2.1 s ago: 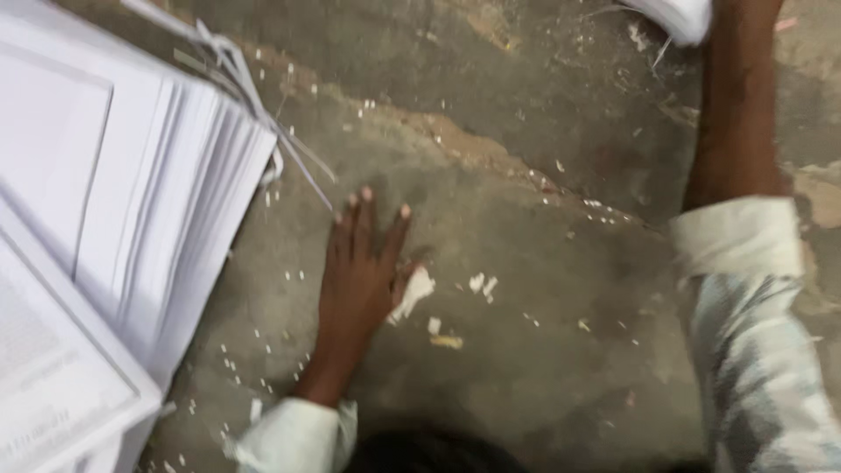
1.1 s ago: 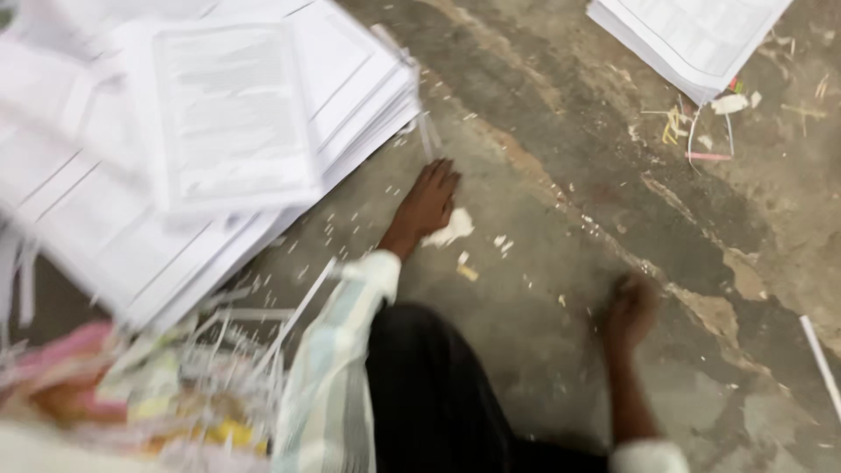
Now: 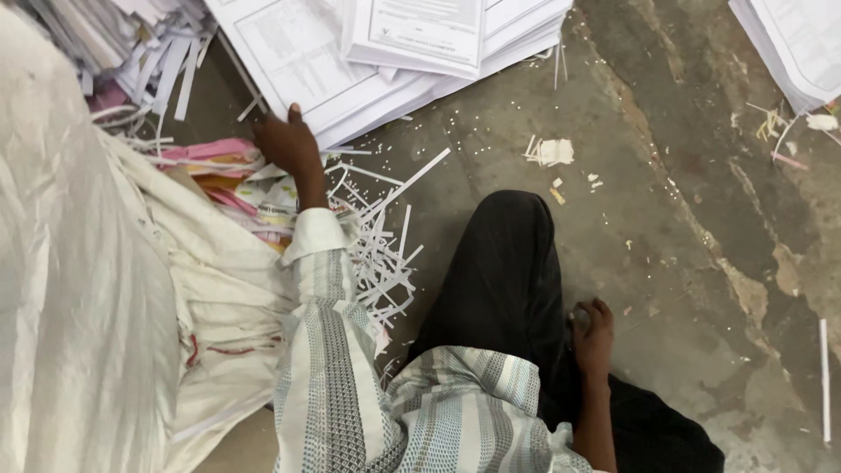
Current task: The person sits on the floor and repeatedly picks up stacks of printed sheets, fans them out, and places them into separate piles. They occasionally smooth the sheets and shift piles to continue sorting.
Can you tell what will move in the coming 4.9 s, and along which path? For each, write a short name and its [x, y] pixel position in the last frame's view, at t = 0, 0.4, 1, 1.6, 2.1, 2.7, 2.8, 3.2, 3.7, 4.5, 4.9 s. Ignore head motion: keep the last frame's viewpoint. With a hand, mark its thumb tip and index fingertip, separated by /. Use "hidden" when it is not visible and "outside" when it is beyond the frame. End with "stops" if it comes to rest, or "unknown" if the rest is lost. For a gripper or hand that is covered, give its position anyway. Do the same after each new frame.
bundle of large printed sheets: [309, 53] [307, 43] [314, 50] [328, 34] [333, 18] [366, 60] [364, 57] [374, 68] [375, 63] [378, 34] [375, 57]
small stack of folded printed sheets: [418, 29] [418, 29] [418, 29] [430, 21] outside [463, 12] stops
left hand: [295, 104]/[269, 114] [290, 90]/[274, 88] [299, 108]/[271, 90] [322, 103]/[296, 116] [373, 64]/[358, 63] [407, 126]/[405, 120] [407, 125]/[411, 120] [421, 145]/[430, 143] [414, 176]/[423, 186] [393, 97]/[374, 83] [335, 170]/[316, 171]
right hand: [573, 317]/[583, 304] [593, 286]/[601, 274] [446, 136]/[449, 123] [488, 55]/[472, 63] [488, 57]/[472, 66] [455, 98]/[453, 118] [444, 94]/[438, 115] [441, 110]/[442, 113] [447, 82]/[457, 100] [424, 166]/[413, 158] [538, 77]/[550, 71]

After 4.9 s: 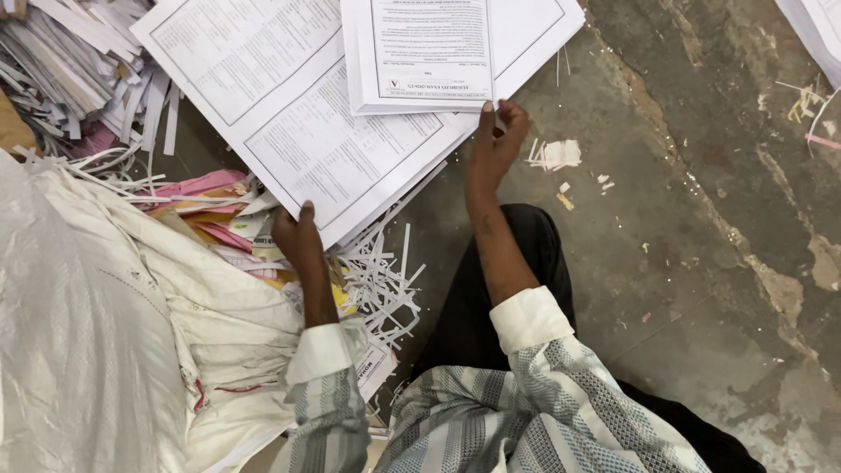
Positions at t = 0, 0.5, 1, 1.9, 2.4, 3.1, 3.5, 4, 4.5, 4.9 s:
bundle of large printed sheets: [335, 99] [335, 101] [332, 193] [423, 344] [715, 243] [694, 257] [703, 258] [734, 254] outside outside
small stack of folded printed sheets: [420, 47] [421, 45] [385, 47] [431, 32] stops
left hand: [311, 198]/[295, 198] [324, 193]/[311, 180] [319, 299]/[312, 287] [396, 470]/[376, 400] outside [562, 201]/[545, 188] [639, 147]/[626, 127] [692, 136]/[693, 131] [761, 164]/[725, 171] [782, 223]/[763, 188]
right hand: [477, 109]/[489, 102] [446, 113]/[469, 85] [407, 125]/[411, 80] [630, 293]/[601, 269] [747, 380]/[725, 346] [717, 396]/[743, 400] [808, 338]/[808, 353] [814, 296]/[839, 302] outside outside

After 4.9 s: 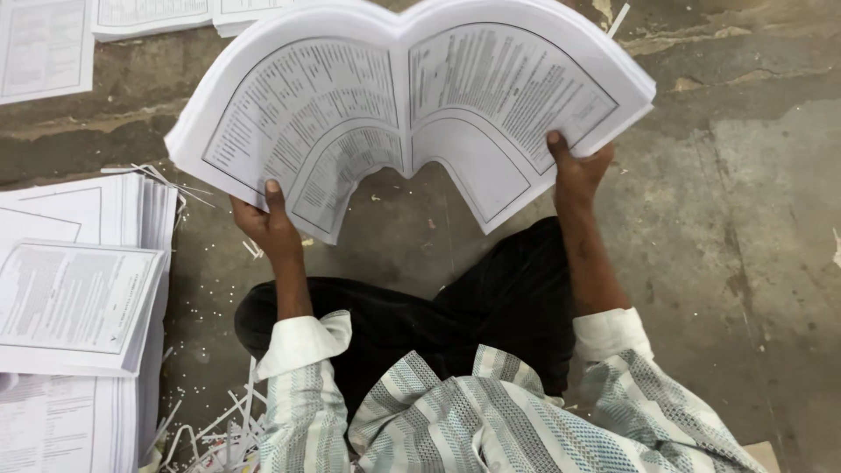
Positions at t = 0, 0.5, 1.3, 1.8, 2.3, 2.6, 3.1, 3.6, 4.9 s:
bundle of large printed sheets: [405, 118] [405, 93] [450, 68] [450, 112] [452, 101] [450, 104] [438, 106] [429, 106] [415, 132]
left hand: [269, 183]/[257, 174] [301, 176]/[287, 174] [360, 180]/[361, 181] [411, 209]/[408, 220] [406, 206]/[403, 214] [401, 209]/[399, 218] [385, 216]/[389, 224] [386, 214]/[385, 222] [439, 153]/[433, 142]
right hand: [552, 134]/[564, 121] [549, 113]/[568, 105] unknown

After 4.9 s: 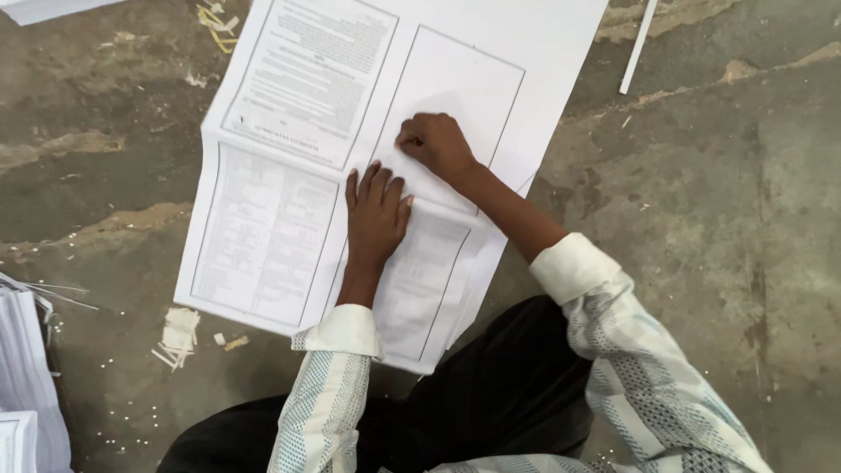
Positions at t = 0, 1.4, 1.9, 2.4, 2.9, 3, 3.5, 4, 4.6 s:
bundle of large printed sheets: [374, 171] [323, 184] stops
left hand: [409, 195]/[399, 178] outside/[444, 445] [443, 448]/[437, 417] [396, 461]/[395, 430] [402, 439]/[397, 409] [399, 443]/[393, 406] outside [134, 174]/[107, 129] outside
right hand: [407, 140]/[410, 138] [464, 263]/[457, 271] [443, 284]/[449, 285] [407, 364]/[413, 351] [410, 343]/[410, 333] [408, 343]/[408, 331] [401, 331]/[400, 318] [382, 363]/[374, 347] outside

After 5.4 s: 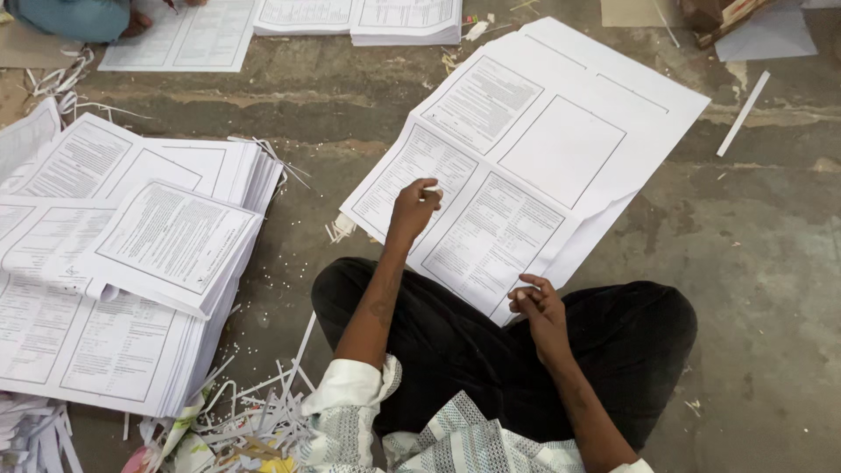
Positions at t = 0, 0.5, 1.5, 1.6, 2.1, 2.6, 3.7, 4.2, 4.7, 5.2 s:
black rectangular slab: hidden hidden hidden hidden hidden hidden [183, 53] [183, 74] [258, 27] [600, 179]
left hand: [440, 191]/[435, 181] [396, 172]/[399, 171] [293, 160]/[315, 152] [289, 153]/[308, 146] [296, 131]/[306, 129] [301, 125]/[308, 120] [225, 64]/[220, 68] [178, 64]/[188, 57] [247, 80]/[265, 84] [510, 231]/[527, 233]
right hand: [518, 295]/[518, 279] [514, 289]/[514, 275] [510, 288]/[509, 275] [510, 287]/[509, 274] [507, 284]/[507, 272] [506, 281]/[507, 270] [433, 239]/[436, 227] [443, 246]/[444, 235] [441, 240]/[441, 227] [684, 270]/[637, 248]

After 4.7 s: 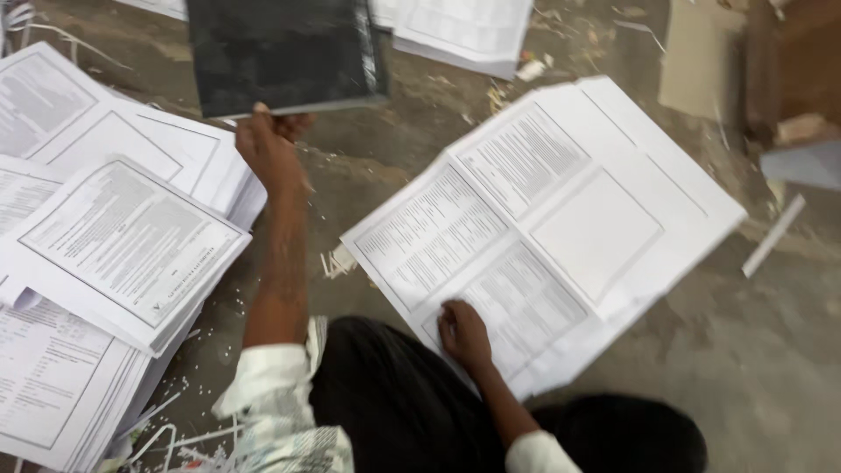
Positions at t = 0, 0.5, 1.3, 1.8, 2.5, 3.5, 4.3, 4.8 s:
bundle of large printed sheets: [528, 233] [528, 233] [528, 233] [528, 233] [528, 233] [535, 272] [577, 261] [577, 261]
black rectangular slab: [286, 46] [663, 349] outside outside outside stops
left hand: [255, 102]/[277, 110] [549, 386]/[563, 385] outside outside outside [430, 396]/[448, 360] [404, 315]/[425, 308] [394, 307]/[419, 301]
right hand: [439, 314]/[443, 300] [727, 469]/[674, 419] outside outside outside [492, 289]/[486, 280] [471, 340]/[455, 325] [473, 335]/[462, 317]

